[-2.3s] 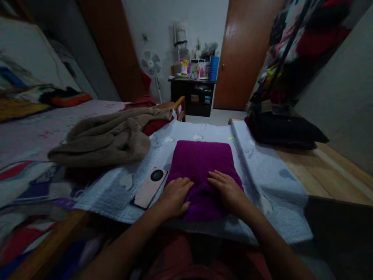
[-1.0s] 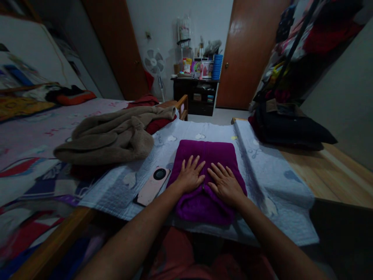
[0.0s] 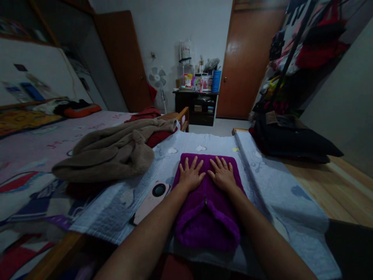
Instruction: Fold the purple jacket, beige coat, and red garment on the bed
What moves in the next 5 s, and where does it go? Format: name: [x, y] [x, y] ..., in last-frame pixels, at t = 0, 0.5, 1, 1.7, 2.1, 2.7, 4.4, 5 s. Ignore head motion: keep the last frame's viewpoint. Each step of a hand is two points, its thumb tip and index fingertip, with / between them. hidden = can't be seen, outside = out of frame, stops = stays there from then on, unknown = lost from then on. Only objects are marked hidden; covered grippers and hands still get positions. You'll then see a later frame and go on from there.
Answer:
purple fleece jacket: [207, 198] [207, 198] [207, 197] [207, 196] [207, 197] [209, 196] [209, 186] [209, 185]
left hand: [205, 174]/[202, 162] [200, 173]/[188, 162] [195, 158]/[193, 153] [188, 155]/[189, 157] [185, 164]/[179, 159] [186, 183]/[188, 177] [180, 187]/[170, 175] [178, 193]/[180, 189]
right hand: [209, 171]/[211, 160] [220, 170]/[225, 162] [223, 171]/[226, 162] [223, 171]/[226, 162] [226, 172]/[234, 163] [233, 175]/[228, 177] [241, 172]/[240, 171] [227, 162]/[226, 167]

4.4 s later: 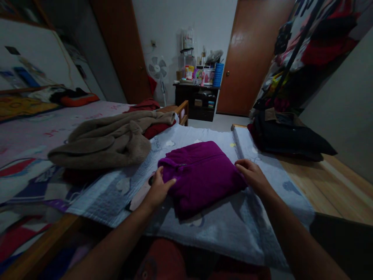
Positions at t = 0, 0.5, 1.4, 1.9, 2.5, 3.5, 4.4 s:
purple fleece jacket: [202, 177] [204, 176] [202, 168] [198, 182] [197, 183] [197, 183] [250, 175]
left hand: [175, 177]/[166, 166] [174, 183]/[175, 180] [171, 157]/[167, 148] [174, 153]/[171, 148] [179, 183]/[174, 190] [179, 182]/[178, 178] [221, 157]/[219, 153]
right hand: [235, 165]/[234, 165] [223, 156]/[222, 161] [228, 160]/[225, 159] [222, 194]/[232, 185] [202, 170]/[202, 161] [210, 158]/[213, 161] [283, 157]/[272, 151]

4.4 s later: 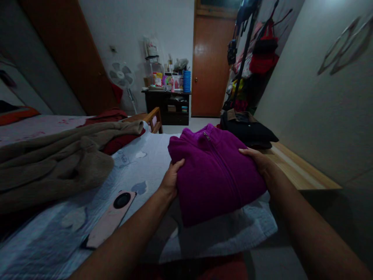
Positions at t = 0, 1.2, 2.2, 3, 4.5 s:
purple fleece jacket: [214, 173] [256, 175] [265, 177] [260, 178] [262, 180]
left hand: [186, 160]/[186, 157] [231, 156]/[224, 153] [254, 161]/[248, 151] [251, 155]/[251, 149] [258, 165]/[253, 159]
right hand: [238, 151]/[232, 147] [269, 160]/[266, 157] [251, 151]/[252, 144] [253, 147]/[256, 141] unknown

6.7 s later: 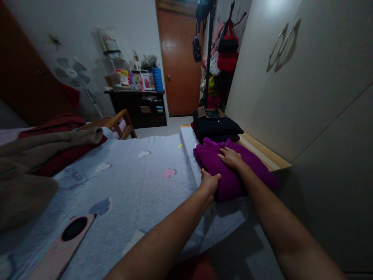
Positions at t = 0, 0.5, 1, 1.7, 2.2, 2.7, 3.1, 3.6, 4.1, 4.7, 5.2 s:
beige fleece coat: [26, 173] [26, 173] [26, 173] [26, 173] [26, 173] [26, 173] [26, 173] outside outside outside outside
right hand: [218, 154]/[219, 149] [218, 155]/[219, 150] [199, 162]/[201, 151] [182, 172]/[180, 158] [156, 189]/[159, 178] [165, 183]/[172, 174] stops

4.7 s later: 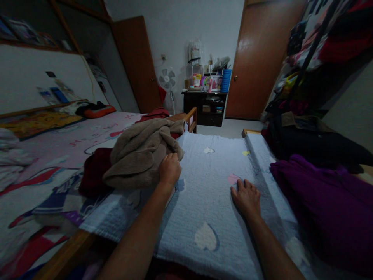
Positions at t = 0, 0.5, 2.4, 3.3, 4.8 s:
beige fleece coat: [146, 152] [147, 152] [187, 157] [199, 161] [203, 169]
left hand: [177, 161]/[179, 158] [137, 155]/[112, 140] [178, 134]/[175, 132] unknown
right hand: [234, 187]/[238, 181] [233, 188]/[238, 180] [218, 186]/[224, 172] [248, 146]/[249, 141] [240, 192]/[229, 176]

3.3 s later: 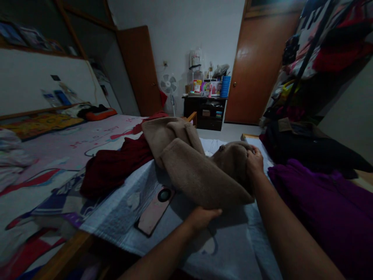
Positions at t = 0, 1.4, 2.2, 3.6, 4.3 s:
beige fleece coat: [198, 165] [202, 173] [204, 183] [206, 189] [205, 189]
right hand: [246, 151]/[247, 145] [238, 196]/[228, 180] [212, 165]/[208, 157] [200, 195]/[191, 179] [197, 215]/[183, 203]

